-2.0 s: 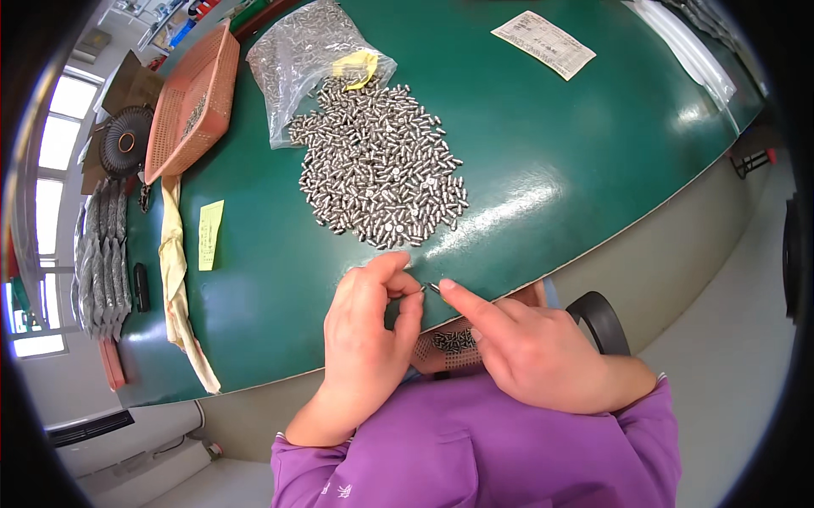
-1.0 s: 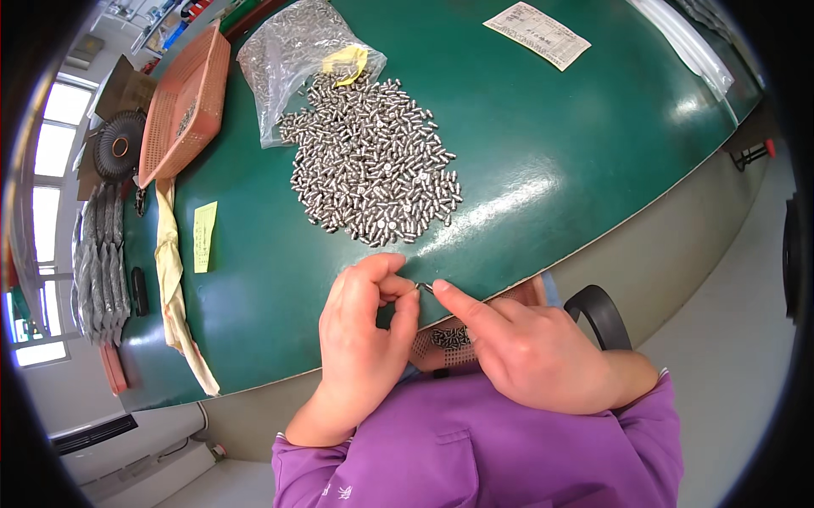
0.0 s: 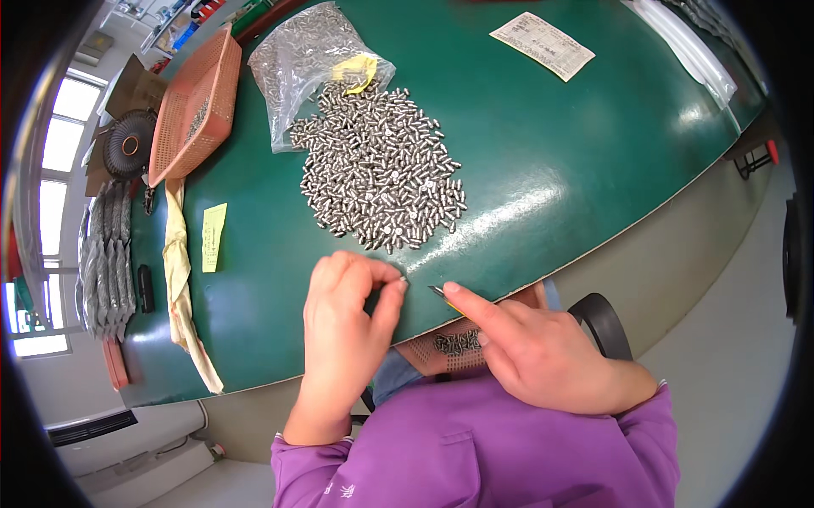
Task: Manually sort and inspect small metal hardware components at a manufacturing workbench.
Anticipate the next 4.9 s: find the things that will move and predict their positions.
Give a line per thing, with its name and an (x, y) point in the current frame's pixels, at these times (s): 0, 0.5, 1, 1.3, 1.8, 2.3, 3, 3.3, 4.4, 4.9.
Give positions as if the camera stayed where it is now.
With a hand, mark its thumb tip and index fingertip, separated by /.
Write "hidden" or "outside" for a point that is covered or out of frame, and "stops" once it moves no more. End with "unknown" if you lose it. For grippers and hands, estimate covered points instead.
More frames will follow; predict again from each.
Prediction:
yellow utility knife: (448, 301) (433, 300) (435, 301) (446, 296) (461, 309) (430, 298) (464, 310) (464, 305) (436, 288) (469, 297)
small metal pin: (403, 278) (419, 296) (428, 325) hidden hidden hidden hidden hidden hidden hidden
small metal pin: hidden hidden hidden (388, 245) (401, 269) (415, 293) hidden hidden hidden hidden
small metal pin: hidden hidden hidden hidden hidden hidden hidden (410, 249) (425, 285) hidden
left hand: (395, 286)/(388, 283) (412, 304)/(401, 305) (420, 330)/(412, 322) (389, 257)/(377, 251) (403, 301)/(408, 292) (401, 300)/(395, 257) (398, 288)/(402, 270) (399, 261)/(397, 254) (415, 293)/(405, 258) (407, 260)/(406, 247)
right hand: (491, 336)/(450, 285) (485, 348)/(445, 297) (484, 349)/(448, 290) (497, 337)/(452, 290) (492, 338)/(458, 288) (479, 340)/(438, 296) (489, 338)/(457, 289) (496, 331)/(460, 286) (487, 346)/(449, 287) (492, 328)/(466, 274)

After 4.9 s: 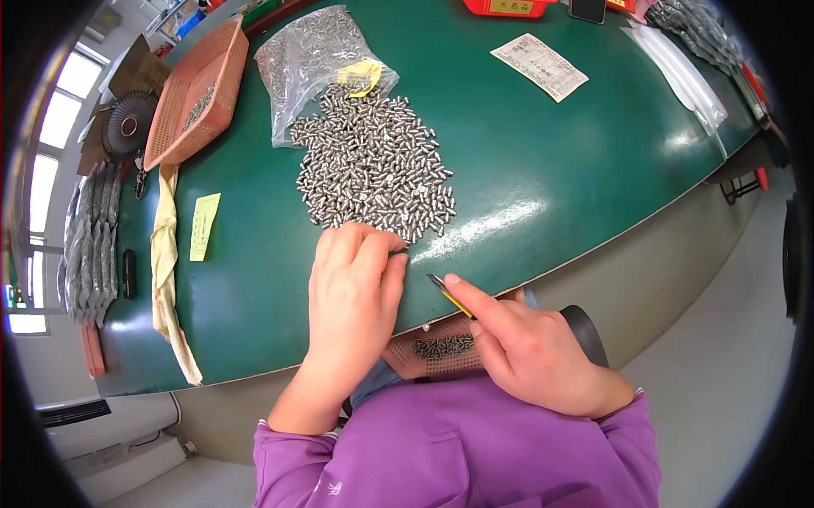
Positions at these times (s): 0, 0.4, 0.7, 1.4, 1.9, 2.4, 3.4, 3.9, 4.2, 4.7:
yellow utility knife: (454, 298) (432, 288) (429, 287) (463, 294) (489, 277) (525, 266) (516, 255) (534, 250) (524, 255) (523, 254)
pale yellow cloth: (164, 271) (164, 271) (164, 271) (164, 271) (164, 271) (169, 252) (229, 240) (218, 237) (210, 243) (277, 273)
small metal pin: (404, 249) (416, 281) (416, 282) hidden hidden hidden hidden hidden hidden hidden
left hand: (396, 260)/(396, 247) (404, 289)/(397, 285) (403, 290)/(396, 289) (383, 315)/(378, 306) (213, 248)/(196, 228) (174, 300)/(159, 291) (392, 352)/(382, 285) (293, 305)/(294, 258) (259, 312)/(252, 296) (403, 348)/(415, 317)
right hand: (475, 330)/(453, 276) (466, 338)/(442, 284) (468, 337)/(440, 284) (485, 327)/(458, 276) (509, 298)/(482, 248) (532, 288)/(515, 240) (524, 278)/(508, 227) (537, 279)/(527, 224) (529, 278)/(519, 224) (527, 277)/(514, 222)

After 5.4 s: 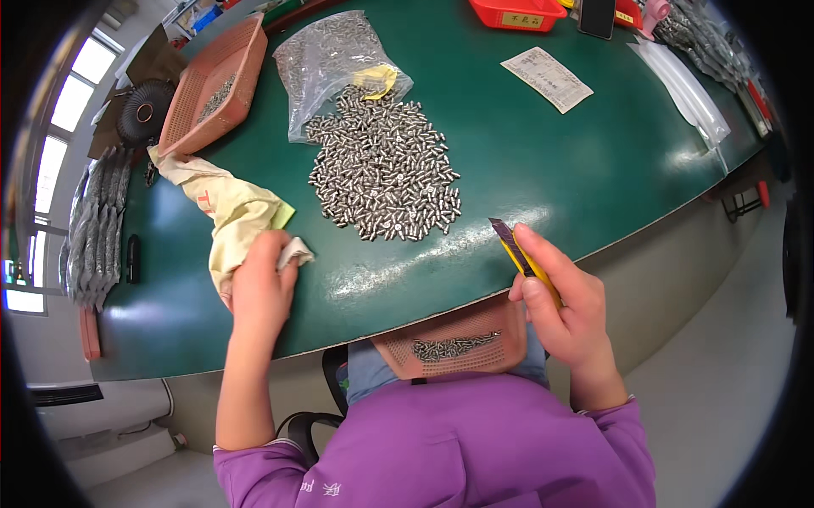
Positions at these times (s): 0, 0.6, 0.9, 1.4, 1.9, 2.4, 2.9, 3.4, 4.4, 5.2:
yellow utility knife: (521, 258) (513, 254) (493, 276) (475, 306) (424, 296) (418, 299) (434, 302) (425, 294) (417, 297) (417, 296)
pale yellow cloth: (238, 216) (199, 238) stops
small metal pin: hidden hidden hidden hidden hidden hidden hidden (385, 268) (407, 295) (407, 297)
left hand: (300, 259)/(293, 243) (233, 333)/(217, 303) (295, 235)/(290, 222) (309, 208)/(303, 203) (395, 302)/(389, 298) (395, 301)/(391, 300) (391, 303)/(388, 290) (375, 277)/(375, 265) (399, 300)/(385, 262) (399, 302)/(387, 270)
right hand: (528, 278)/(517, 224) (518, 280)/(508, 230) (503, 299)/(484, 248) (493, 331)/(470, 283) (469, 343)/(432, 295) (462, 351)/(430, 297) (470, 343)/(439, 289) (470, 338)/(435, 291) (460, 353)/(429, 294) (457, 349)/(429, 293)

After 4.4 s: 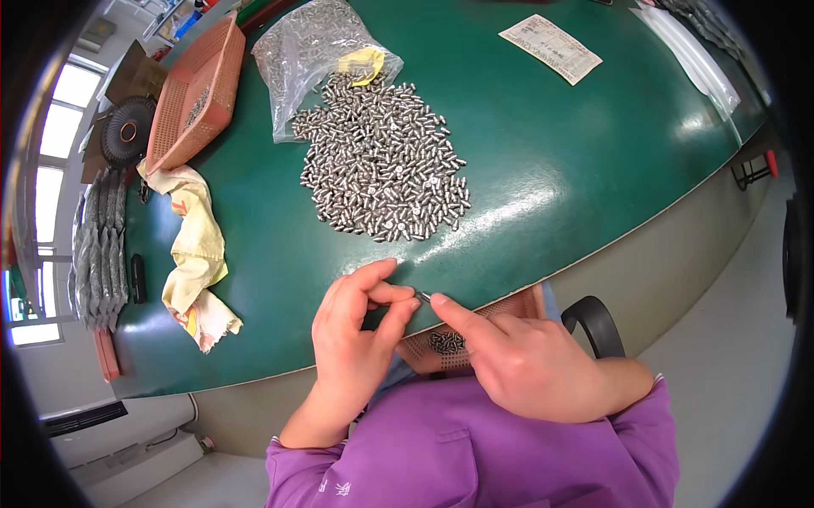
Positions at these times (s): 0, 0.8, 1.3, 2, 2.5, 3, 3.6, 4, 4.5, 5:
yellow utility knife: (429, 298) (428, 298) (462, 307) (425, 296) (422, 296) (449, 302) (423, 291) (424, 293) (423, 292) (465, 272)
small metal pin: hidden hidden hidden hidden hidden hidden (408, 286) (410, 287) (411, 289) (440, 335)
left hand: (410, 301)/(391, 264) (410, 303)/(394, 271) (404, 316)/(405, 292) (405, 300)/(394, 296) (406, 301)/(397, 298) (388, 272)/(383, 259) (400, 293)/(391, 291) (400, 295)/(392, 293) (402, 296)/(394, 295) (422, 334)/(425, 322)
right hand: (478, 354)/(441, 296) (474, 350)/(441, 296) (491, 341)/(461, 287) (476, 347)/(437, 293) (468, 349)/(437, 293) (487, 337)/(449, 290) (479, 340)/(435, 291) (472, 342)/(435, 291) (473, 344)/(435, 290) (495, 301)/(458, 242)

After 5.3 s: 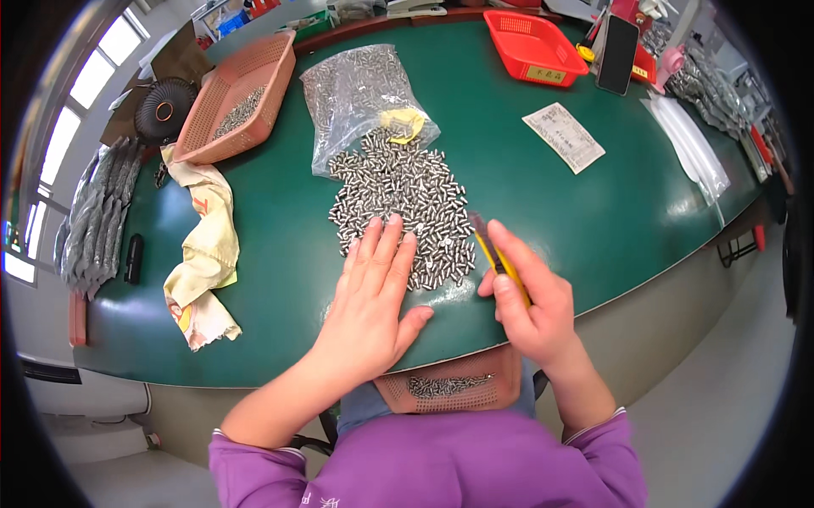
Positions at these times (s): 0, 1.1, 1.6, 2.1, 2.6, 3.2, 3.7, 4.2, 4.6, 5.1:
yellow utility knife: (496, 258) (499, 274) (506, 286) (511, 289) stops
left hand: (417, 306)/(412, 233) (394, 298)/(378, 208) (390, 320)/(383, 230) (397, 337)/(398, 244) (401, 344)/(404, 250) (403, 347)/(394, 243) (364, 276)/(357, 196) (354, 257)/(336, 176) (360, 263)/(340, 181) (359, 263)/(340, 184)
right hand: (499, 280)/(491, 226) (498, 297)/(489, 245) (502, 308)/(491, 257) (506, 314)/(500, 260) (507, 317)/(502, 265) (506, 319)/(503, 272) (507, 318)/(504, 269) (506, 317)/(502, 267) stops

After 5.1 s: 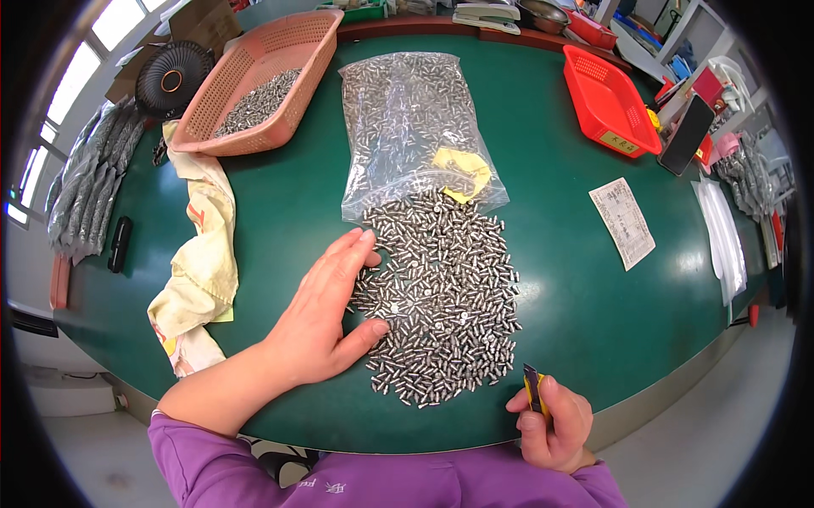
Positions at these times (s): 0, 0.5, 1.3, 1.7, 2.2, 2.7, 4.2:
left hand: (378, 325)/(372, 234) (356, 254)/(370, 199) (360, 258)/(387, 216) (364, 255)/(386, 209) (375, 256)/(392, 203) (284, 210)/(279, 169) (326, 256)/(311, 232)

